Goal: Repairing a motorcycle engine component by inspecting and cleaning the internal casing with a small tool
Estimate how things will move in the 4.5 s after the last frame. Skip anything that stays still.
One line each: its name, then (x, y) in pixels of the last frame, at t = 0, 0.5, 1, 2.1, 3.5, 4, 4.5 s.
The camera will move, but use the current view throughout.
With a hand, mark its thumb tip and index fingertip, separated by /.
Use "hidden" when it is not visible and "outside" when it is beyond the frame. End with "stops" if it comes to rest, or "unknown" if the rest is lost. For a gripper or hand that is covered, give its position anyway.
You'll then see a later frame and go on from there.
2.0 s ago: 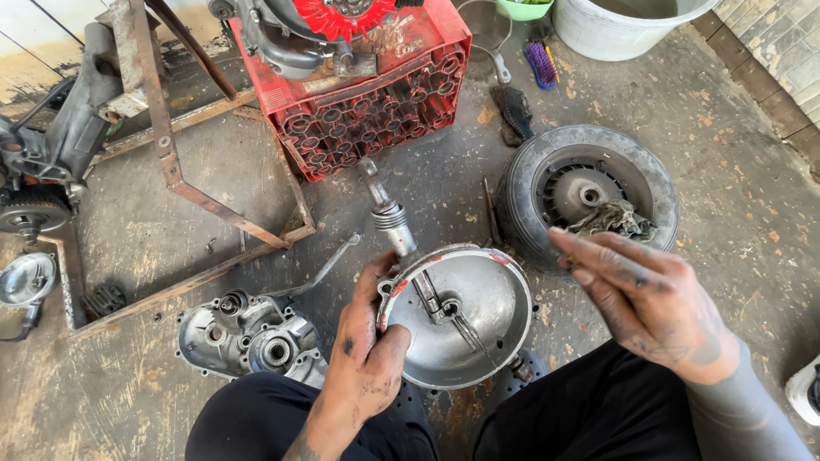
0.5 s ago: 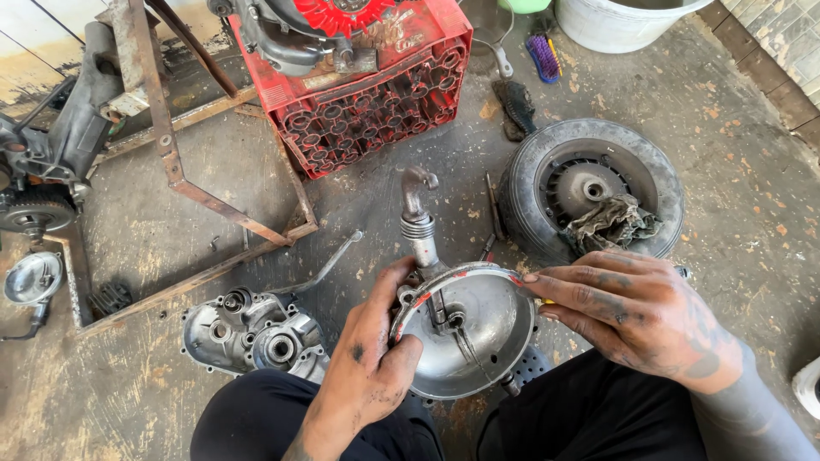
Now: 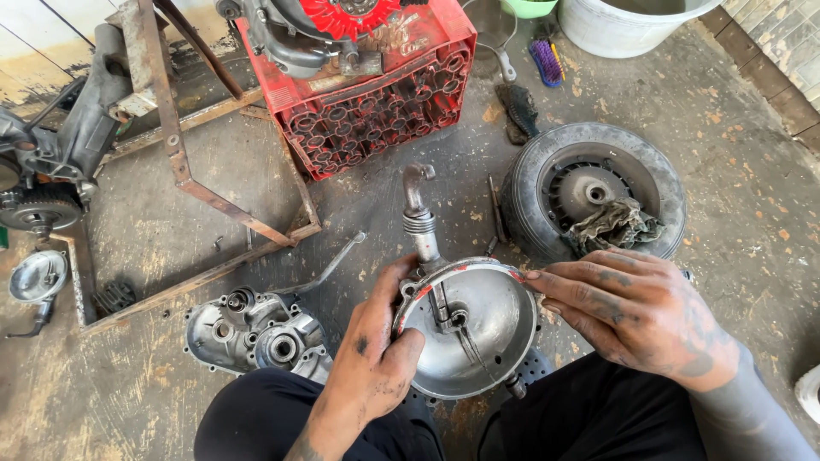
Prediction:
round silver clutch cover with lever arm: (464, 327) (462, 324) (472, 328) (474, 326) (486, 297) (433, 256) (404, 252)
yellow utility knife: (545, 300) (543, 296) (558, 294) hidden (568, 290) (551, 296) (528, 289)
left hand: (406, 341)/(423, 259) (412, 343)/(421, 263) (420, 349)/(431, 268) (418, 351)/(428, 265) (417, 303)/(447, 248) (430, 320)/(427, 260) (408, 324)/(394, 275)
right hand: (558, 306)/(536, 278) (548, 306)/(538, 280) (544, 308)/(534, 279) (558, 293)/(533, 265) (529, 261)/(516, 259) (517, 271)/(511, 244) (515, 299)/(516, 283)

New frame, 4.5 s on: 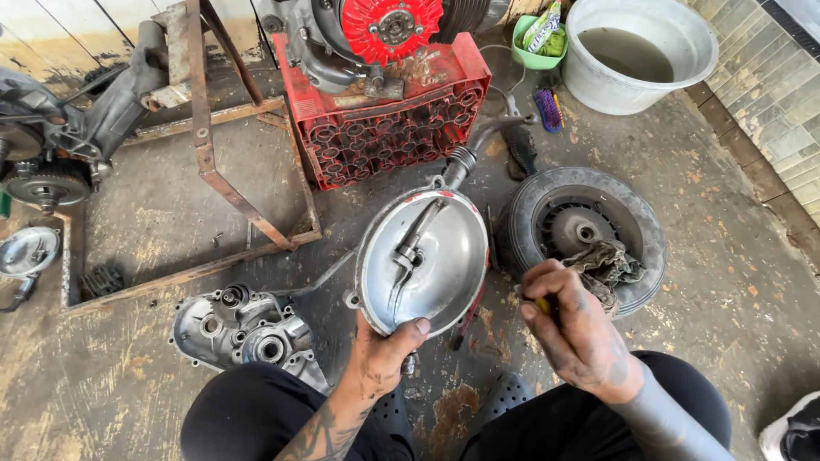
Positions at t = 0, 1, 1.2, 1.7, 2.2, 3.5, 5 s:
round silver clutch cover with lever arm: (422, 261) (450, 294) (450, 293) (449, 291) (447, 281) (450, 289) (454, 293)
left hand: (419, 331)/(408, 283) (443, 353)/(421, 276) (444, 352)/(425, 276) (446, 351)/(425, 278) (445, 349)/(427, 279) (447, 352)/(426, 281) (452, 357)/(432, 282)
right hand: (529, 313)/(532, 298) (508, 306)/(506, 274) (505, 308)/(510, 275) (511, 297)/(509, 278) (516, 291)/(514, 271) (510, 297)/(508, 275) (508, 301)/(508, 281)

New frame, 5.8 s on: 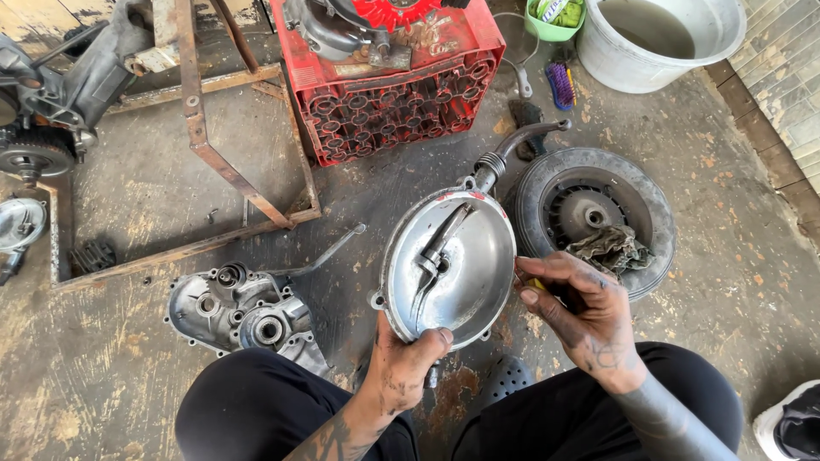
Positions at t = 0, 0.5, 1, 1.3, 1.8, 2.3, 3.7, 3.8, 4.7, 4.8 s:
round silver clutch cover with lever arm: (448, 266) (461, 289) (454, 273) (449, 266) (459, 286) (461, 292) (461, 282) stops
yellow utility knife: (541, 287) (546, 293) (545, 318) (549, 318) (547, 291) (543, 293) (559, 327) (563, 332) (556, 299) (556, 299)
left hand: (438, 341)/(425, 286) (453, 359)/(423, 273) (453, 346)/(415, 267) (439, 340)/(422, 280) (450, 355)/(425, 267) (458, 362)/(432, 274) (453, 357)/(452, 298) (448, 355)/(447, 292) (450, 352)/(443, 288) (452, 355)/(440, 279)
right hand: (525, 299)/(519, 270) (517, 308)/(519, 274) (529, 285)/(522, 266) (539, 284)/(526, 265) (518, 304)/(522, 274) (514, 298)/(516, 274) (545, 293)/(534, 274) (554, 290)/(541, 273) (525, 309)/(527, 274) (525, 309)/(529, 271)

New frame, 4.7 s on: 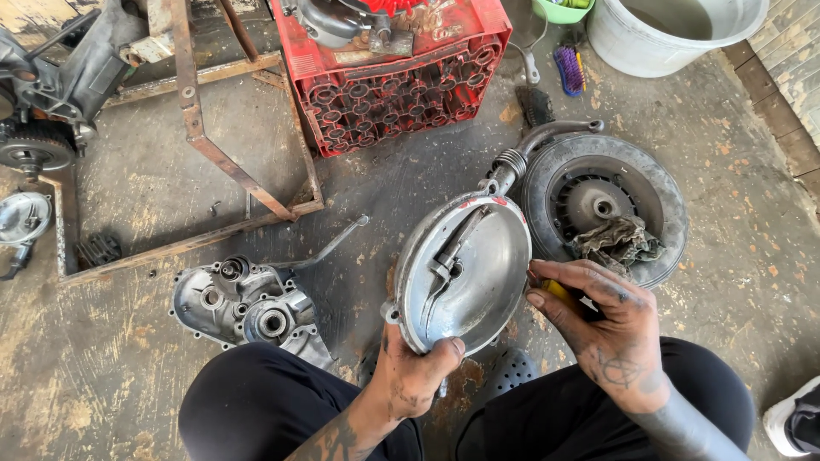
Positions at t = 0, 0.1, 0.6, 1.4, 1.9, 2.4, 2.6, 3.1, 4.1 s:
round silver clutch cover with lever arm: (464, 275) (466, 278) (470, 284) (471, 282) (463, 271) (479, 288) (483, 292) (474, 282) (448, 262)
yellow utility knife: (561, 293) (561, 293) (559, 292) (563, 319) (581, 326) (571, 294) (570, 292) (578, 321) (569, 342)
left hand: (451, 347)/(444, 281) (453, 350)/(441, 273) (455, 356)/(437, 270) (462, 352)/(438, 264) (448, 350)/(434, 285) (465, 359)/(443, 275) (469, 363)/(452, 267) (470, 359)/(444, 271) (411, 324)/(412, 315)
right hand: (529, 303)/(531, 267) (528, 303)/(533, 264) (533, 310)/(534, 268) (540, 287)/(532, 265) (557, 297)/(546, 269) (541, 307)/(542, 271) (541, 305)/(543, 271) (561, 284)/(553, 257) (560, 278)/(542, 261)

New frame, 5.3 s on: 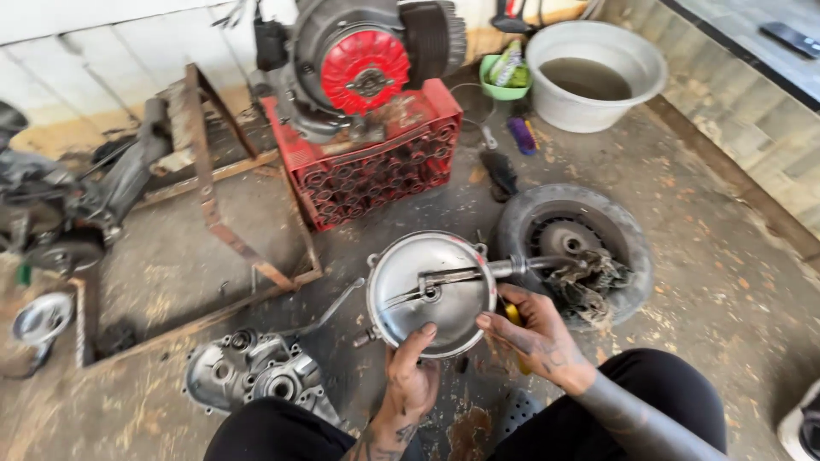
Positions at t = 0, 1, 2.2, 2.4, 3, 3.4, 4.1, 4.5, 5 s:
round silver clutch cover with lever arm: (430, 293) (421, 310) (431, 315) (433, 321) (429, 318) (429, 317) (419, 310) stops
left hand: (443, 344)/(433, 330) (414, 363)/(412, 366) (416, 371)/(423, 368) (419, 378)/(420, 374) (409, 371)/(396, 346) (411, 371)/(419, 368) (419, 360)/(407, 365) (415, 367)/(406, 363) (401, 375)/(410, 363)
right hand: (479, 322)/(471, 310) (493, 332)/(490, 316) (493, 328)/(489, 310) (499, 323)/(498, 306) (496, 332)/(493, 315) (498, 332)/(493, 314) (505, 339)/(504, 308) (501, 334)/(493, 309) (498, 326)/(492, 309)

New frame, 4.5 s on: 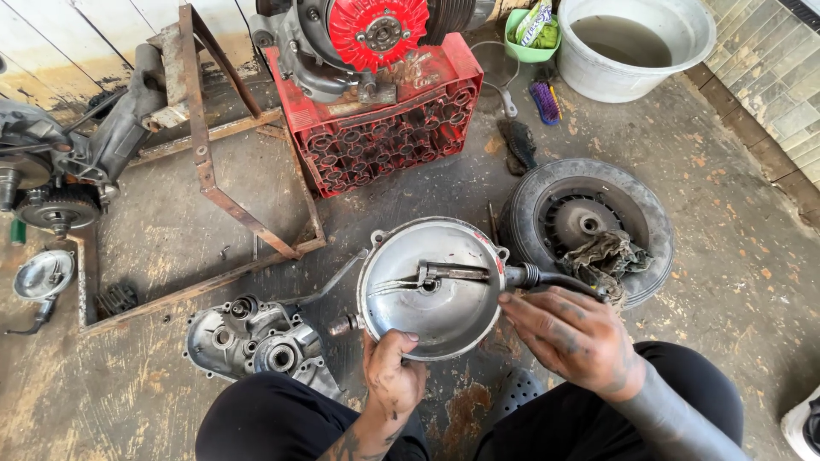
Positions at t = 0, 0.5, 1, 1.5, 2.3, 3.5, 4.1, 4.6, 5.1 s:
round silver clutch cover with lever arm: (430, 288) (432, 286) (438, 297) (442, 307) (432, 291) (408, 284) (415, 287) (430, 295) (422, 285)
yellow utility knife: (535, 318) (531, 319) (544, 316) (546, 320) (544, 321) (541, 364) (543, 358) (550, 362) (572, 320)
left hand: (420, 346)/(411, 343) (405, 352)/(416, 341) (428, 346)/(408, 321) (422, 355)/(391, 280) (418, 336)/(417, 344) (402, 330)/(391, 335) (403, 343)/(392, 331) (403, 347)/(399, 319) (404, 337)/(404, 333)
right hand: (515, 320)/(508, 294) (511, 311)/(506, 293) (501, 316)/(506, 302) (504, 316)/(500, 312) (522, 311)/(515, 311) (515, 313)/(501, 298) (517, 303)/(505, 291) (519, 306)/(519, 304) (558, 332)/(542, 303)

